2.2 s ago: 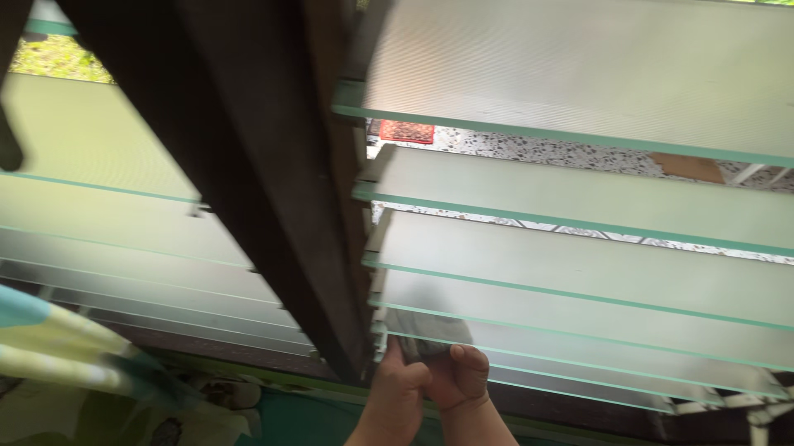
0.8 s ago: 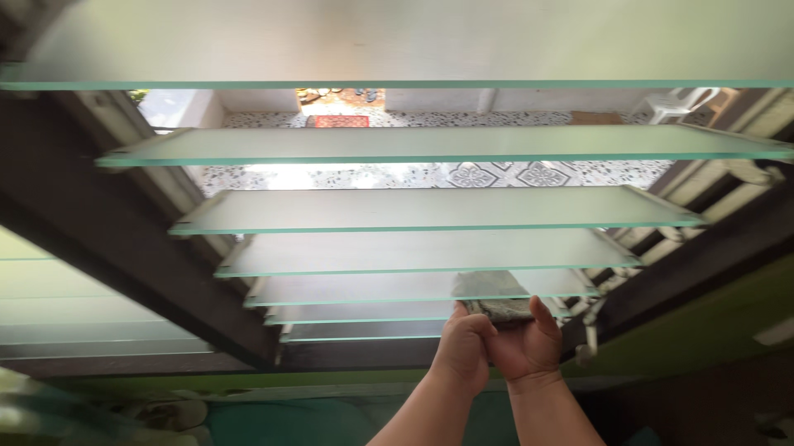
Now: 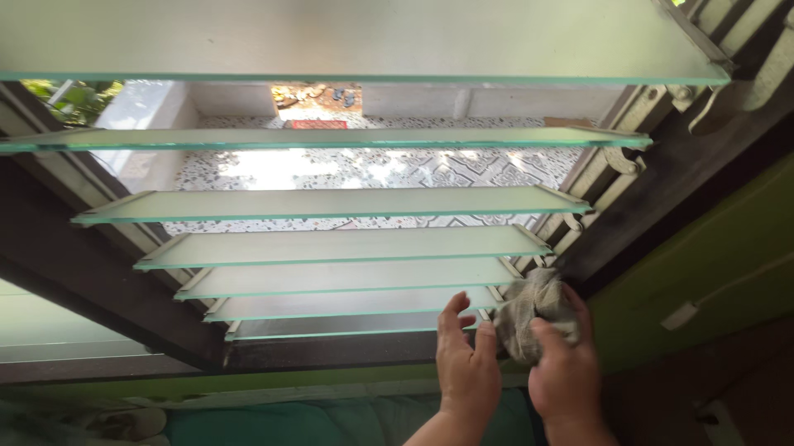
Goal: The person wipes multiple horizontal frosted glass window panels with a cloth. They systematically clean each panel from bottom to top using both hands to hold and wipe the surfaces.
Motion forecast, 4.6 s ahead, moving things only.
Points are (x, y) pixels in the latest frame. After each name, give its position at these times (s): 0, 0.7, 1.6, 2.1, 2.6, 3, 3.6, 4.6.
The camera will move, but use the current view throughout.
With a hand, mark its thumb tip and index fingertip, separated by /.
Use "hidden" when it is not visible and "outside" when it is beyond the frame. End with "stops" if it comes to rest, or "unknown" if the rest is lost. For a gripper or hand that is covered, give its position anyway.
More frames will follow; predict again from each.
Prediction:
gray cleaning cloth: (536, 315) hidden hidden (295, 292) (346, 293) (433, 285) hidden (407, 281)
left hand: (486, 327)/(464, 295) (491, 264)/(475, 272) (271, 332)/(295, 303) (264, 283)/(260, 283) (332, 298)/(332, 302) (436, 267)/(442, 266) (503, 254)/(504, 252) (410, 283)/(413, 282)
right hand: (542, 324)/(555, 298) (459, 316)/(454, 285) (288, 338)/(289, 311) (250, 326)/(256, 305) (308, 326)/(313, 314) (397, 319)/(406, 292) (464, 298)/(471, 274) (383, 330)/(395, 296)

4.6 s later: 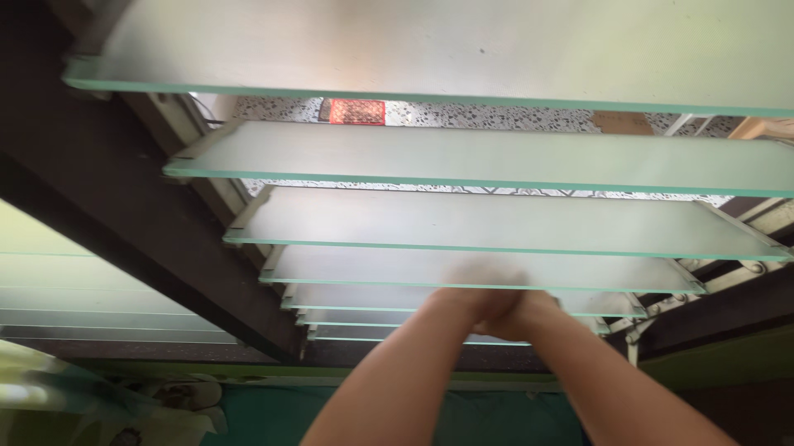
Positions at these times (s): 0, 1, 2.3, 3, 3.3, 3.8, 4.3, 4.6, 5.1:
gray cleaning cloth: (496, 280) (385, 300) (586, 320) (553, 355) (493, 347) (381, 300) (370, 300) (416, 346) (562, 317)
left hand: (508, 284)/(505, 282) (374, 290)/(370, 292) (589, 302)/(585, 301) (545, 339)/(537, 336) (459, 330)/(482, 322) (346, 299)/(363, 278) (343, 303)/(351, 291) (385, 344)/(405, 313) (483, 350)/(485, 301)
right hand: (468, 330)/(475, 293) (384, 354)/(378, 286) (602, 308)/(599, 294) (546, 390)/(548, 323) (544, 362)/(523, 340) (472, 320)/(448, 300) (432, 333)/(422, 310) (435, 329)/(415, 332) (582, 290)/(578, 282)

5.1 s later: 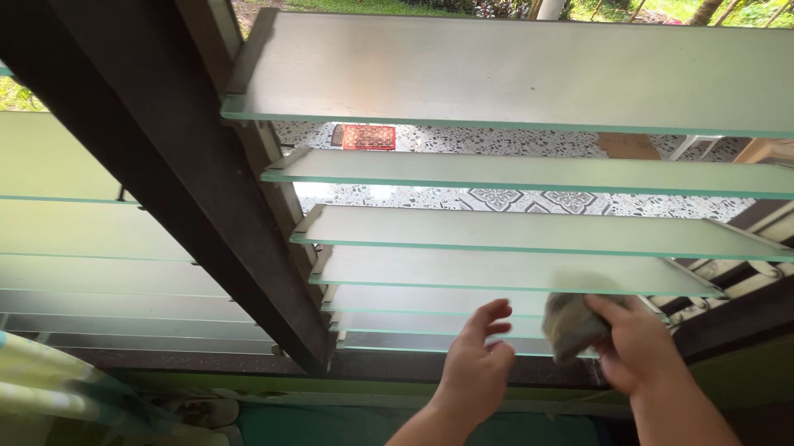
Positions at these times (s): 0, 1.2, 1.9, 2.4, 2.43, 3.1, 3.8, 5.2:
gray cleaning cloth: (577, 321) (378, 304) (395, 326) (544, 313) (557, 312) (634, 316) (487, 272) (650, 269)
left hand: (505, 349)/(503, 304) (379, 364)/(355, 297) (377, 352)/(358, 290) (453, 353)/(448, 296) (457, 353)/(451, 296) (468, 348)/(457, 303) (438, 359)/(439, 301) (433, 363)/(437, 312)
right hand: (596, 293)/(591, 286) (375, 340)/(380, 289) (394, 336)/(378, 325) (560, 336)/(545, 315) (570, 335)/(556, 313) (662, 297)/(644, 287) (549, 266)/(497, 239) (716, 285)/(681, 233)

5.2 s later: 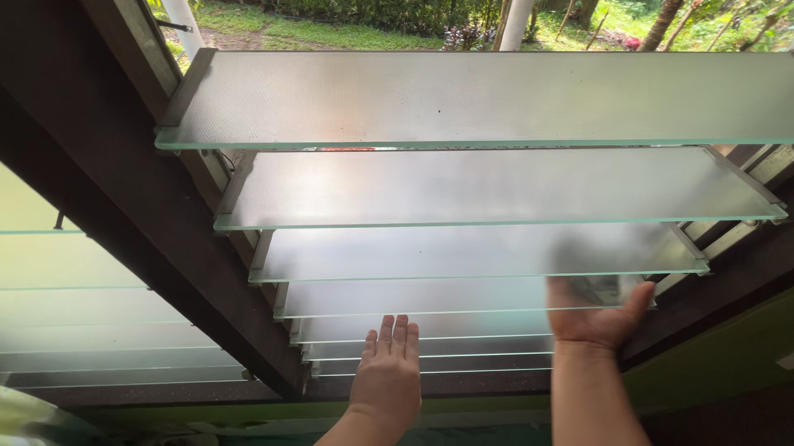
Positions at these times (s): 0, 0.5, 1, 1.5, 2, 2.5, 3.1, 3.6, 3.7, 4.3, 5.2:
gray cleaning cloth: (598, 270) (612, 302) (576, 364) (534, 393) (536, 391) (501, 364) (568, 389) (602, 282) (605, 275) (423, 258) (356, 281)
left hand: (405, 376)/(407, 325) (406, 364)/(399, 321) (487, 364)/(465, 318) (501, 355)/(496, 355) (513, 399)/(504, 360) (456, 308)/(505, 317) (508, 348)/(511, 347) (504, 365)/(502, 355) (489, 357)/(486, 348) (354, 330)/(359, 325) (328, 327)/(310, 322)
right hand: (653, 281)/(624, 235) (675, 305)/(627, 265) (646, 369)/(578, 332) (556, 378)/(529, 369) (567, 355)/(532, 363) (556, 349)/(518, 341) (619, 360)/(564, 342) (552, 287)/(597, 263) (537, 288)/(586, 244) (387, 336)/(412, 277) (341, 327)/(328, 282)

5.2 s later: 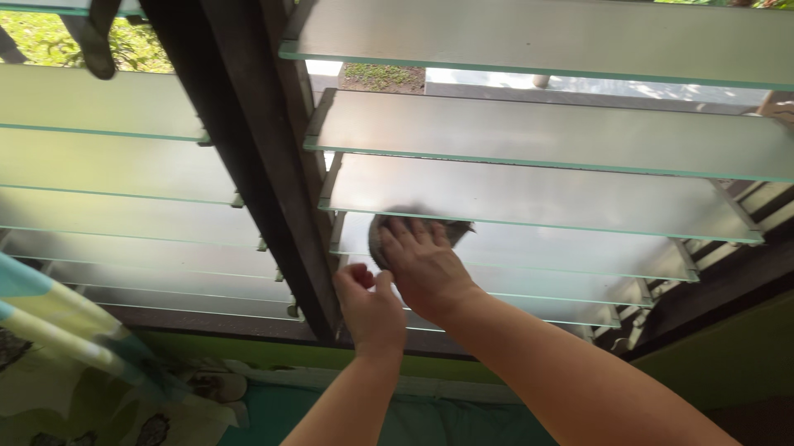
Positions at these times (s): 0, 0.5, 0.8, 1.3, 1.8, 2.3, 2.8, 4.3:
gray cleaning cloth: (413, 233) (568, 236) (612, 246) (602, 252) (594, 245) (430, 222) (434, 222) (614, 360)
left hand: (385, 270)/(366, 265) (485, 296)/(473, 244) (485, 301)/(483, 249) (482, 302)/(485, 248) (489, 303)/(481, 240) (410, 290)/(405, 225) (407, 293)/(400, 227) (470, 273)/(472, 247)
right hand: (394, 273)/(388, 230) (538, 277)/(552, 239) (585, 289)/(599, 232) (579, 279)/(594, 226) (540, 290)/(572, 225) (385, 257)/(389, 240) (390, 270)/(397, 241) (636, 347)/(628, 343)

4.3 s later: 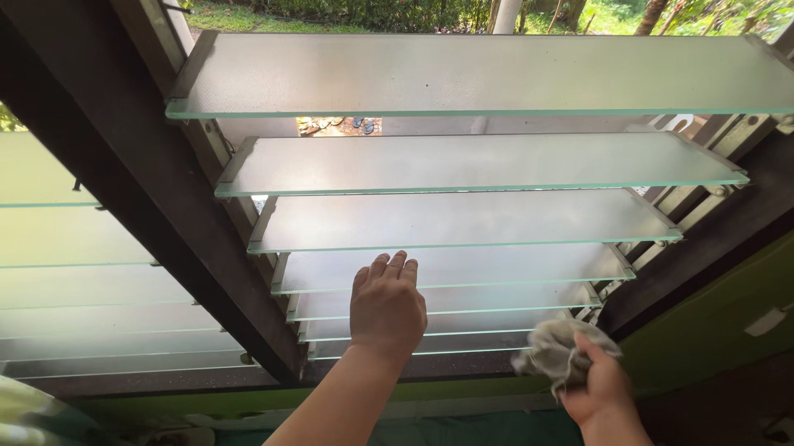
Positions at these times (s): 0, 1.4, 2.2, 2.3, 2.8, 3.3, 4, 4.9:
gray cleaning cloth: (564, 351) (543, 294) (345, 314) (345, 321) (532, 296) (577, 320) (557, 280) (329, 290)
left hand: (411, 290)/(410, 264) (409, 301)/(407, 260) (408, 308)/(420, 264) (407, 309)/(420, 262) (411, 310)/(416, 265) (407, 309)/(412, 264) (407, 308)/(411, 265) (427, 344)/(437, 288)
right hand: (582, 335)/(575, 332) (572, 273)/(556, 254) (412, 293)/(391, 285) (425, 295)/(403, 285) (556, 279)/(537, 251) (607, 313)/(583, 286) (541, 249)/(551, 267) (310, 318)/(331, 312)

